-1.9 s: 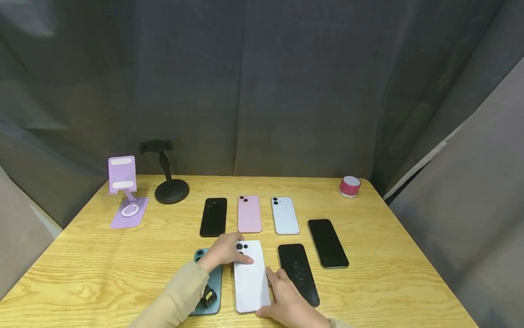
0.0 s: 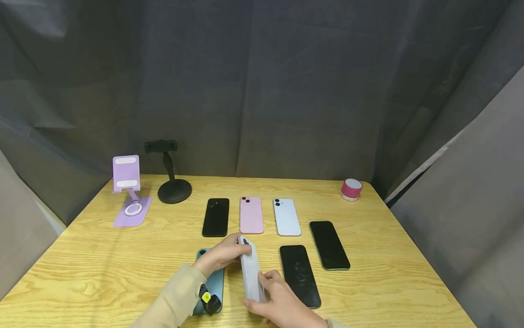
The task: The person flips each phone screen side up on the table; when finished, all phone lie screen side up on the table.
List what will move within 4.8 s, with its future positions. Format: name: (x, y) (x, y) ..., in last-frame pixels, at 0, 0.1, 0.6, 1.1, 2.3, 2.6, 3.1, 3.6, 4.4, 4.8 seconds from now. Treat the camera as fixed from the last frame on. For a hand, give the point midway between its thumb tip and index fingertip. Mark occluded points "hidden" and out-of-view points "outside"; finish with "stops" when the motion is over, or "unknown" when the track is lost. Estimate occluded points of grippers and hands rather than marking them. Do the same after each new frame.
large white phone: (251, 270) (251, 270) (254, 270) (254, 271) (254, 274) (254, 276) (255, 277) (257, 276) (256, 282) (257, 281)
right hand: (259, 281) (260, 281) (260, 281) (262, 280) (272, 280) (275, 283) (275, 288) (276, 289) (275, 297) (276, 294)

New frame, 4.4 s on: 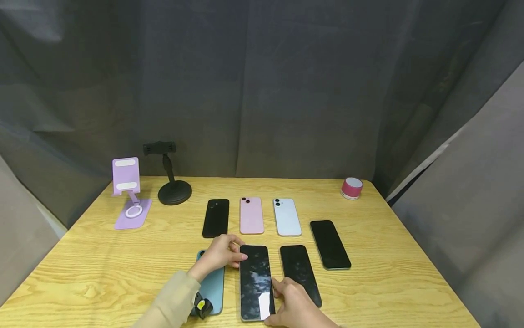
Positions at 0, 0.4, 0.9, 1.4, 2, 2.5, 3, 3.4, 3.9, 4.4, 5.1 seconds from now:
left hand: (254, 249) (253, 252) (255, 252) (255, 251) (255, 253) (254, 253) (248, 249) (229, 246) (218, 255) stops
right hand: (275, 297) (276, 295) (276, 295) (277, 295) (276, 295) (277, 295) (267, 286) (231, 287) (224, 296) (227, 292) (226, 292)

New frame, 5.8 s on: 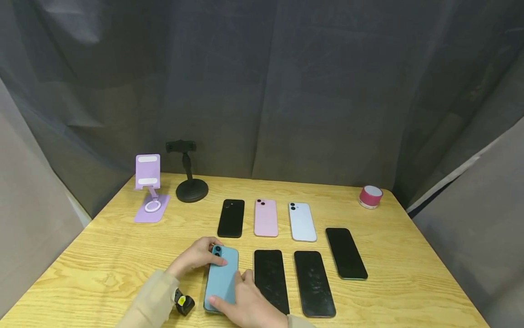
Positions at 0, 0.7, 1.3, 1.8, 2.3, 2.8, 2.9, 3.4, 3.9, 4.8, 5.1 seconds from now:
left hand: (234, 253) (236, 255) (235, 248) (236, 245) (236, 239) (235, 244) (235, 245) (230, 244) (230, 245) (229, 248) (229, 250)
right hand: (231, 278) (231, 280) (227, 279) (224, 281) (223, 286) (225, 295) (225, 296) (231, 295) (237, 308) (238, 303) (238, 304)

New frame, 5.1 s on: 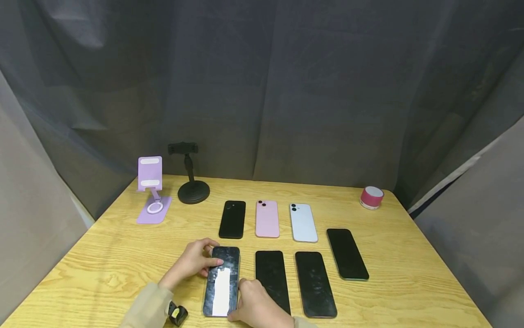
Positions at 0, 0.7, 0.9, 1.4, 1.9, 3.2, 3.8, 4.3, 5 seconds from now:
teal blue phone: (222, 282) (222, 282) (222, 283) (220, 281) (221, 282) (228, 269) stops
left hand: (230, 251) (231, 253) (232, 255) (230, 254) (232, 257) (275, 224) (287, 218) (293, 210) (300, 206)
right hand: (239, 304) (239, 308) (238, 311) (238, 308) (240, 315) (296, 257) (313, 239) (314, 237) (308, 236)

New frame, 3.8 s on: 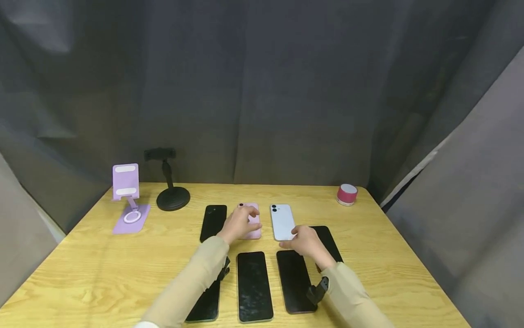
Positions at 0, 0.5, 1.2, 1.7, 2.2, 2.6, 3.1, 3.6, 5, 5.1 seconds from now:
left hand: (268, 218) (274, 210) (280, 206) (281, 207) (278, 208) (283, 217) (283, 206) (285, 203) (281, 198) (281, 200)
right hand: (294, 237) (295, 236) (289, 234) (288, 234) (289, 233) (288, 237) (289, 232) (289, 230) (297, 223) (298, 224)

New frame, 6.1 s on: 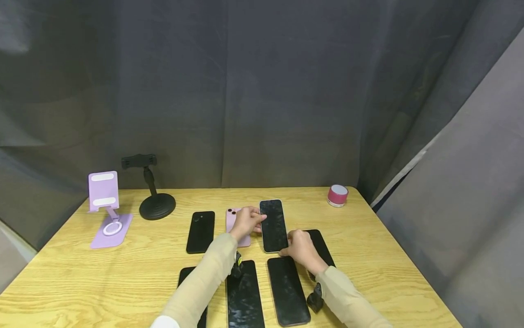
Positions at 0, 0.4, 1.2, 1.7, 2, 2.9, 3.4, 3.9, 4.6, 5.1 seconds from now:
left hand: (272, 213) (270, 216) (271, 223) (274, 224) (274, 226) (272, 224) (272, 226) (271, 225) (248, 210) (242, 210)
right hand: (290, 248) (291, 248) (289, 246) (289, 244) (289, 243) (290, 244) (291, 242) (290, 245) (258, 242) (255, 247)

